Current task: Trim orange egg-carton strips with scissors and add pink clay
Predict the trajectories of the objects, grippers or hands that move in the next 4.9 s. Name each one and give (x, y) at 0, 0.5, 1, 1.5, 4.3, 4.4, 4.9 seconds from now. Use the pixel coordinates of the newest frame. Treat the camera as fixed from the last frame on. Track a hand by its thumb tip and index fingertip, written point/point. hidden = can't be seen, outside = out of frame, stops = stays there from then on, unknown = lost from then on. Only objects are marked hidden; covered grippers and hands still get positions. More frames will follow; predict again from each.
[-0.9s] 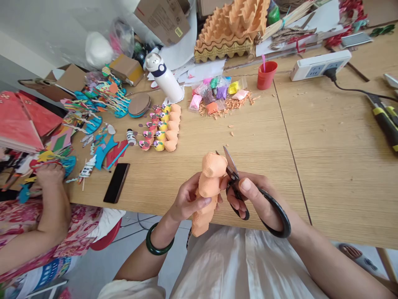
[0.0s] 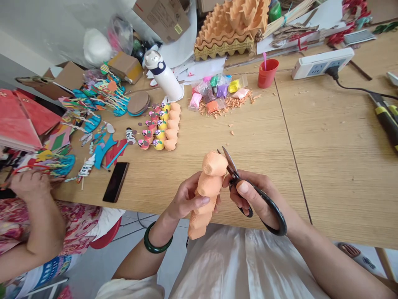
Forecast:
orange egg-carton strip: (206, 194) (206, 195) (205, 195) (205, 196) (201, 190) (201, 191) (193, 182)
large black-handled scissors: (245, 189) (245, 185) (244, 185) (244, 188) (242, 188) (242, 189) (250, 162)
left hand: (210, 198)/(217, 182) (211, 199)/(217, 186) (209, 200)/(214, 189) (209, 200)/(217, 186) (204, 205)/(204, 193) (204, 207)/(204, 195) (202, 185)/(201, 180)
right hand: (233, 184)/(230, 197) (232, 180)/(231, 198) (235, 180)/(230, 196) (232, 180)/(239, 199) (229, 205)/(238, 180) (228, 205)/(238, 180) (231, 165)/(241, 161)

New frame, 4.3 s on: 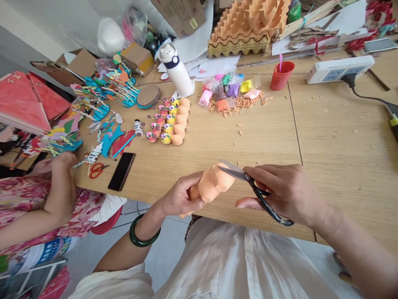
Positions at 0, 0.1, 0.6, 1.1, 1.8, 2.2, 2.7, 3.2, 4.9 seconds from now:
orange egg-carton strip: (208, 186) (208, 187) (200, 178) (202, 179) (203, 156) (199, 156) (207, 160) (209, 163) (219, 150)
large black-handled scissors: (255, 187) (254, 188) (259, 163) (270, 154) (316, 174) (316, 174) (316, 174) (316, 174) (258, 141)
left hand: (211, 201)/(210, 190) (210, 202)/(210, 192) (209, 182)/(207, 177) (212, 170)/(212, 167) (207, 145)/(211, 141) (203, 144)/(209, 136) (211, 148)/(216, 146) (215, 154)/(220, 151) unknown
right hand: (238, 202)/(247, 180) (237, 202)/(246, 179) (239, 164)/(248, 161) (267, 153)/(266, 147) (284, 191)/(278, 177) (242, 172)/(225, 156) (246, 113)/(240, 112) (281, 133)/(273, 125) (247, 148)/(247, 139)

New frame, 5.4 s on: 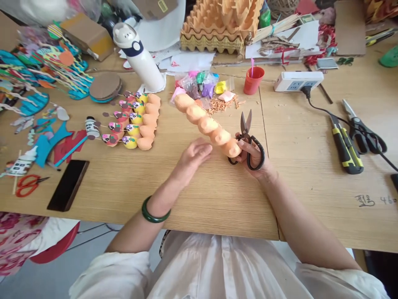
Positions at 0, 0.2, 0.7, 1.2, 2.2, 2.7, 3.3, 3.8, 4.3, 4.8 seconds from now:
orange egg-carton strip: (208, 125) (201, 131) (182, 130) (181, 129) (181, 128) (170, 125) (176, 126) (164, 122) (170, 122) (180, 126)
large black-handled scissors: (248, 142) (239, 147) (229, 160) (224, 166) (226, 159) (226, 160) (227, 162) (226, 161) (227, 163) (234, 160)
left hand: (211, 143)/(208, 138) (221, 146)/(217, 142) (195, 136)/(197, 133) (195, 139)/(198, 135) (197, 138)/(198, 135) (201, 141)/(194, 130) (204, 142)/(198, 135) (205, 144)/(193, 134) (207, 146)/(193, 132) (204, 144)/(199, 136)
right hand: (236, 141)/(234, 136) (227, 149)/(228, 143) (215, 167)/(218, 153) (211, 174)/(211, 159) (217, 160)/(216, 161) (212, 164)/(222, 153) (214, 162)/(224, 158) (212, 164)/(222, 156) (215, 162)/(225, 164) (220, 155)/(230, 167)

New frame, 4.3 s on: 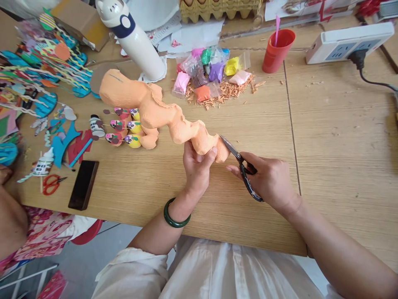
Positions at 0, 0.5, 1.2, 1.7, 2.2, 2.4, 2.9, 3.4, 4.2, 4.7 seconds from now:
orange egg-carton strip: (170, 120) (183, 123) (207, 123) (206, 123) (204, 121) (206, 122) (210, 126) (209, 125) (175, 102) (176, 106)
large black-handled scissors: (243, 167) (254, 167) (249, 165) (249, 165) (248, 165) (248, 164) (248, 164) (247, 165) (249, 169) (246, 167)
left hand: (217, 146)/(200, 129) (213, 144)/(207, 134) (220, 146)/(221, 141) (221, 145)/(222, 143) (217, 142)/(219, 135) (216, 142)/(218, 137) (217, 142)/(220, 141) (217, 141)/(219, 140) (219, 148)/(204, 126) (218, 146)/(207, 130)
right hand: (228, 165)/(240, 165) (235, 160)/(248, 172) (228, 170)/(237, 169) (228, 171)/(239, 169) (227, 172)/(230, 165) (228, 171)/(232, 167) (228, 170)/(231, 166) (228, 168)/(238, 169) (227, 172)/(241, 175) (226, 171)/(240, 172)

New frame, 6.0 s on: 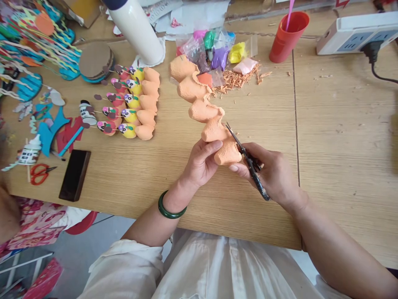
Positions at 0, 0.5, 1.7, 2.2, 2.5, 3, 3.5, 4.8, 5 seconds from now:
orange egg-carton strip: (205, 110) (208, 113) (202, 89) (199, 84) (202, 86) (201, 88) (201, 91) (188, 82) (189, 83)
large black-handled scissors: (248, 161) (248, 160) (257, 165) (257, 164) (256, 165) (249, 166) (253, 168) (249, 166) (249, 164)
left hand: (223, 138)/(226, 131) (221, 138)/(226, 132) (211, 135)/(211, 123) (214, 135)/(208, 124) (216, 138)/(209, 123) (221, 136)/(213, 129) (218, 135)/(212, 131) (213, 134)/(209, 126) (213, 135)/(210, 125)
right hand: (227, 166)/(235, 157) (230, 165)/(238, 161) (236, 171)/(243, 176) (235, 170)/(242, 176) (234, 168)/(253, 178) (228, 162)/(251, 173) (229, 162)/(243, 174) (227, 168)/(237, 171) (228, 166)/(238, 170)

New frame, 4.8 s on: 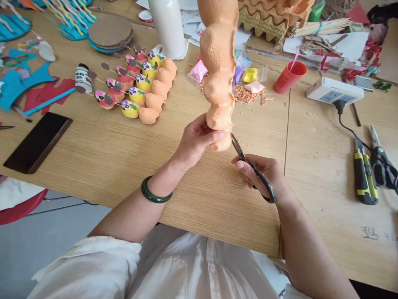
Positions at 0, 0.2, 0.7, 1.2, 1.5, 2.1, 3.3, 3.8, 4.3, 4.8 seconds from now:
orange egg-carton strip: (220, 79) (220, 80) (221, 84) (218, 96) (220, 106) (220, 95) (218, 115) (216, 116) (220, 121) (221, 121)
large black-handled scissors: (251, 167) (251, 166) (250, 165) (254, 168) (258, 174) (264, 171) (255, 166) stops
left hand: (228, 130)/(222, 124) (228, 131)/(224, 123) (229, 135)/(223, 125) (227, 132)/(225, 127) (224, 128)/(223, 127) (209, 134)/(217, 128) (235, 140)/(241, 141) (235, 141)/(241, 138) (237, 142)/(245, 139) (239, 144)/(243, 141)
right hand: (233, 164)/(237, 172) (234, 163)/(237, 171) (232, 162)/(237, 171) (242, 155)/(237, 170) (258, 152)/(246, 177) (261, 152)/(249, 175) (239, 161)/(242, 170) (239, 165)/(236, 164) (239, 163)/(243, 170) (239, 164)/(241, 167)

